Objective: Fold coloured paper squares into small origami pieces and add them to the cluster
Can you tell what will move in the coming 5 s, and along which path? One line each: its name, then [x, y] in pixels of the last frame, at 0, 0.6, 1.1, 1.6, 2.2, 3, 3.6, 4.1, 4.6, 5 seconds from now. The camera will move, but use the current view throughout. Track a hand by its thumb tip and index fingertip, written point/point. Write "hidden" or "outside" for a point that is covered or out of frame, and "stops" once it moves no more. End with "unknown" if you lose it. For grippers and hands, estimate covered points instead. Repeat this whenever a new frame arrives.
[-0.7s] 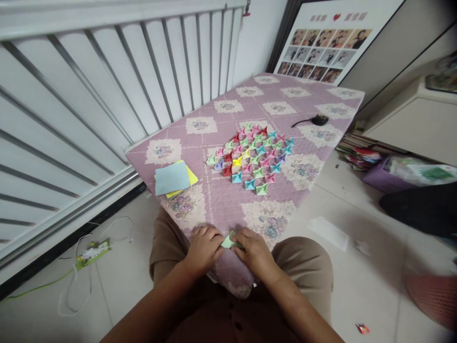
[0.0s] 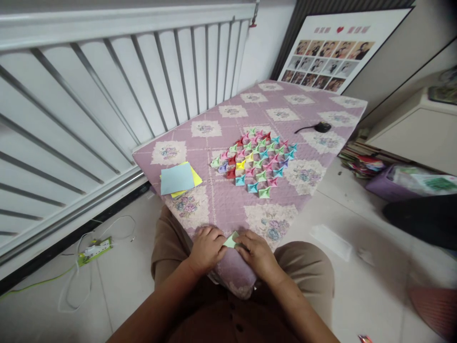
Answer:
light green folded paper: [231, 241] [232, 238] [231, 236] [233, 231] [238, 219] [242, 218] [241, 220] [247, 216] [248, 215] [244, 217]
left hand: [226, 247]/[226, 242] [227, 243]/[226, 240] [227, 239]/[225, 238] [230, 231]/[228, 233] [237, 226]/[236, 213] [235, 231]/[238, 227] [234, 224]/[236, 218] [236, 220]/[237, 221] [237, 218]/[238, 219] [232, 217]/[236, 216]
right hand: [238, 245]/[233, 242] [237, 245]/[234, 241] [238, 238]/[238, 243] [240, 233]/[240, 235] [240, 224]/[238, 223] [242, 221]/[243, 227] [240, 221]/[242, 225] [241, 217]/[238, 216] [241, 217]/[238, 217] [241, 221]/[236, 221]

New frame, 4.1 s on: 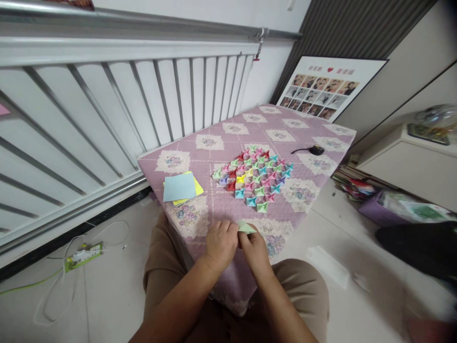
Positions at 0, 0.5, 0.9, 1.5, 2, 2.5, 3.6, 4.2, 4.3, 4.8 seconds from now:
light green folded paper: [246, 228] [246, 228] [242, 229] [236, 232] [234, 237] [228, 244] [226, 245] [224, 244] [224, 244] [221, 248]
left hand: [235, 231]/[235, 233] [236, 229]/[236, 230] [231, 228]/[235, 227] [228, 233]/[235, 224] [228, 237]/[234, 226] [221, 244]/[228, 236] [219, 253]/[225, 248] [220, 262]/[227, 251] stops
right hand: [240, 229]/[237, 227] [239, 229]/[237, 229] [239, 232]/[235, 232] [242, 236]/[238, 221] [242, 240]/[238, 235] [234, 245]/[230, 241] [231, 255]/[228, 242] [226, 256]/[227, 238] [225, 257]/[227, 238] [217, 231]/[220, 216]

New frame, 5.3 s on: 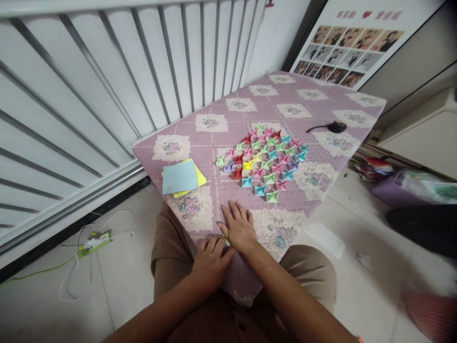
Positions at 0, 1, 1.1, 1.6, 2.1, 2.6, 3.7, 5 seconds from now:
light green folded paper: [228, 241] [230, 241] [231, 240] [231, 241] [233, 241] [233, 241] [236, 220] [232, 218]
left hand: [228, 260]/[234, 248] [226, 256]/[229, 244] [225, 256]/[230, 243] [226, 259]/[235, 246] [227, 258]/[236, 247] [229, 256]/[236, 246] [233, 228]/[234, 228] [228, 221]/[229, 222]
right hand: [221, 222]/[224, 206] [224, 217]/[225, 204] [224, 217]/[225, 204] [226, 218]/[228, 204] [229, 216]/[230, 204] [230, 216]/[230, 204] [242, 227]/[237, 220] [236, 226]/[235, 218]

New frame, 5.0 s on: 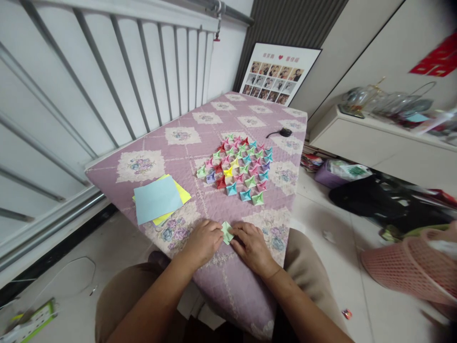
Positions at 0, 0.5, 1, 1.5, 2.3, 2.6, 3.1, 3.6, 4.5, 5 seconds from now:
left hand: [223, 237]/[224, 238] [220, 233]/[218, 237] [218, 230]/[216, 235] [219, 229]/[216, 233] [219, 228]/[215, 230] [219, 229]/[214, 230] [222, 231]/[230, 227] [219, 233]/[226, 228] [221, 232]/[223, 228] [220, 230]/[223, 232]
right hand: [232, 240]/[229, 232] [234, 237]/[230, 233] [233, 232]/[235, 234] [233, 229]/[235, 232] [231, 225]/[236, 231] [230, 226]/[237, 232] [232, 225]/[235, 228] [233, 241]/[226, 232] [226, 242]/[226, 230] [232, 232]/[228, 232]

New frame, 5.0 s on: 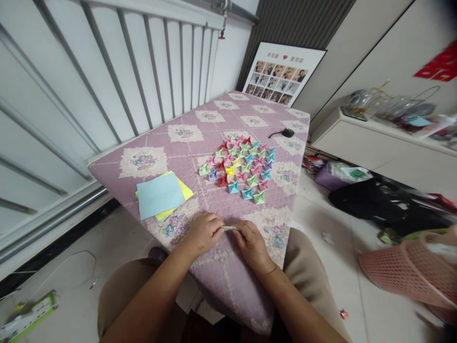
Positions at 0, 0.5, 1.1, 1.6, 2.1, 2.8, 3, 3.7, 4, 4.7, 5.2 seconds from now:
light green folded paper: [229, 228] [226, 229] [225, 229] [225, 230] [225, 230] [222, 227] [222, 228] [223, 230] [221, 232] [218, 233] [219, 240]
left hand: [222, 226]/[225, 228] [220, 227]/[220, 229] [219, 223]/[220, 226] [215, 228]/[217, 230] [216, 233]/[220, 231] [217, 241]/[223, 232] [218, 240]/[223, 232] [213, 238]/[221, 231] [214, 234]/[218, 222] [213, 234]/[214, 237] [216, 242]/[215, 241]
right hand: [235, 229]/[230, 229] [230, 228]/[228, 232] [232, 225]/[231, 229] [234, 230]/[230, 232] [234, 237]/[227, 231] [233, 243]/[225, 232] [237, 243]/[227, 230] [227, 230]/[228, 226] [229, 231]/[230, 231] [218, 232]/[221, 235] [219, 235]/[224, 235]

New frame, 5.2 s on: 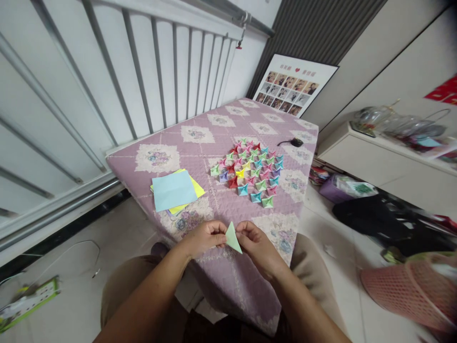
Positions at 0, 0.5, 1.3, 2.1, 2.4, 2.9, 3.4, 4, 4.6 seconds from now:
light green folded paper: [233, 237] [233, 237] [231, 235] [233, 239] [231, 235] [229, 227] [228, 229] [229, 228] [230, 235]
left hand: [230, 238]/[227, 238] [229, 238]/[231, 222] [227, 235]/[230, 220] [232, 241]/[230, 239] [229, 235]/[226, 235] [230, 234]/[229, 236] [230, 235]/[225, 238] [231, 234]/[228, 239] [226, 228]/[225, 237]
right hand: [234, 231]/[237, 233] [232, 233]/[236, 234] [237, 240]/[232, 241] [236, 239]/[238, 245] [234, 233]/[236, 238] [233, 228]/[239, 231] [231, 224]/[231, 229] [232, 222]/[236, 232] [231, 225]/[231, 229]

